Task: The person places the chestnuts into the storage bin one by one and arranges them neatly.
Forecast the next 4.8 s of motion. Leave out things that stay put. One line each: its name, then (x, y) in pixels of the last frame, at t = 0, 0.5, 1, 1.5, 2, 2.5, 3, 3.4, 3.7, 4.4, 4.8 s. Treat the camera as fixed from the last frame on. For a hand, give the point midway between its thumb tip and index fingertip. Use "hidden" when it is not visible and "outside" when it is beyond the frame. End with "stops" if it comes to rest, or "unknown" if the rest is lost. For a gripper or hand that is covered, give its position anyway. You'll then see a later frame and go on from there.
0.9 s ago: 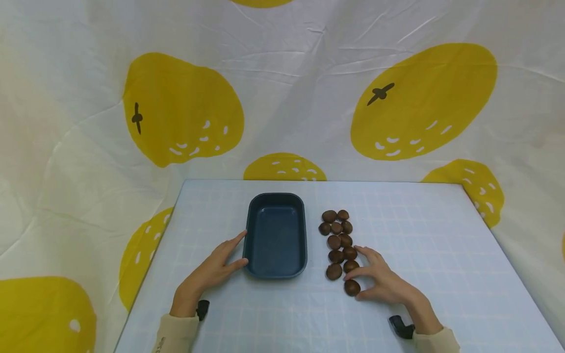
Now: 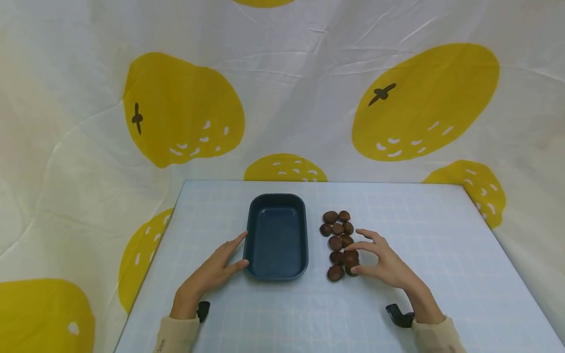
brown chestnut: (351, 260) (342, 246) (328, 235) (305, 220) (274, 199) (262, 207) (264, 214) stops
right hand: (349, 263) (341, 250) (328, 239) (303, 223) (272, 202) (259, 208) (260, 216) (260, 215) (261, 215) (275, 203) (300, 206)

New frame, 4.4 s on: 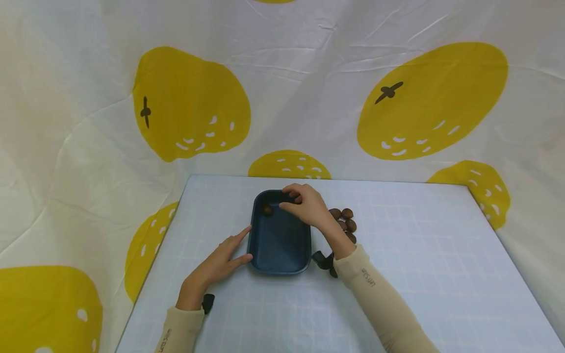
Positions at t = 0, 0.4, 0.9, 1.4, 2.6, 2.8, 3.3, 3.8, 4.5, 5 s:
brown chestnut: (355, 265) (355, 265) (355, 265) (355, 265) (356, 269) (356, 270) (357, 272) (358, 263) (339, 227) (318, 213)
right hand: (280, 199) (304, 202) (332, 217) (355, 240) (356, 273) (355, 275) (356, 276) (358, 268) (338, 231) (318, 218)

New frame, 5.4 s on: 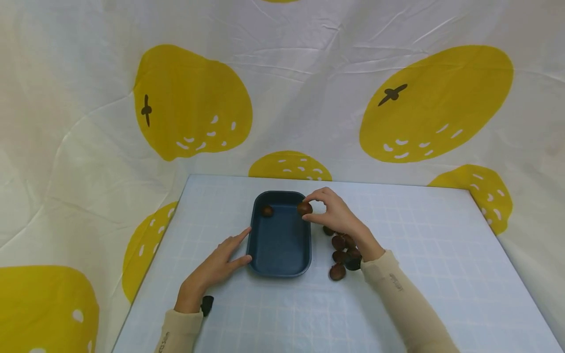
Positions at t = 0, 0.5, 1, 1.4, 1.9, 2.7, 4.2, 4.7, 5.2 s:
brown chestnut: (305, 208) (276, 199) (267, 206) (264, 215) (265, 219) stops
right hand: (302, 212) (274, 201) (264, 209) (262, 217) (261, 222) (270, 201) (345, 221) (356, 242) (356, 256)

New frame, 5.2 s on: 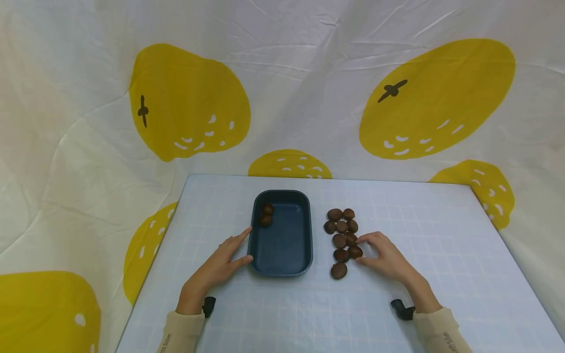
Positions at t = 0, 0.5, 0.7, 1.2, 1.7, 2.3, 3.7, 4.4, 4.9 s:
brown chestnut: (355, 252) (355, 252) (355, 253) (356, 255) (356, 256) (357, 255) (294, 202) (262, 216) (262, 226)
right hand: (357, 254) (357, 255) (357, 256) (358, 258) (357, 258) (357, 258) (292, 204) (259, 217) (258, 229)

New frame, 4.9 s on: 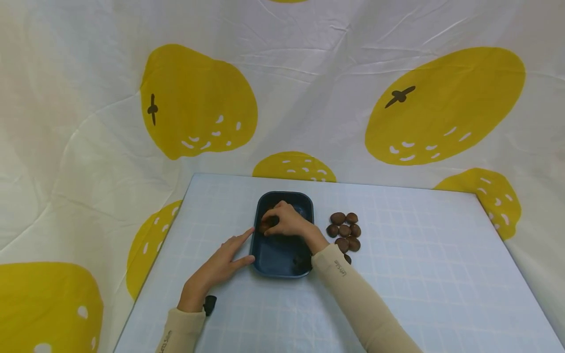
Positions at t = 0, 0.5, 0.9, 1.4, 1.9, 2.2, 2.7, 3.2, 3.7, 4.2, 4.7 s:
right hand: (261, 230) (263, 235) (262, 233) (271, 212) (305, 213) (331, 218) (356, 233) (354, 244) (354, 248) (356, 250) (361, 249)

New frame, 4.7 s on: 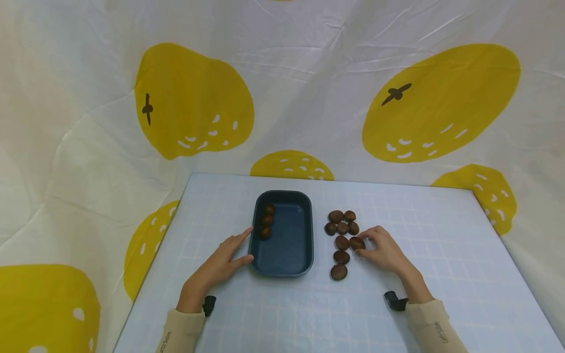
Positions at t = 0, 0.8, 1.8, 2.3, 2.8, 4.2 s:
brown chestnut: (357, 243) (339, 227) (270, 211) (260, 220) (263, 235) (266, 244)
right hand: (359, 247) (339, 231) (270, 215) (260, 223) (260, 239) (265, 221)

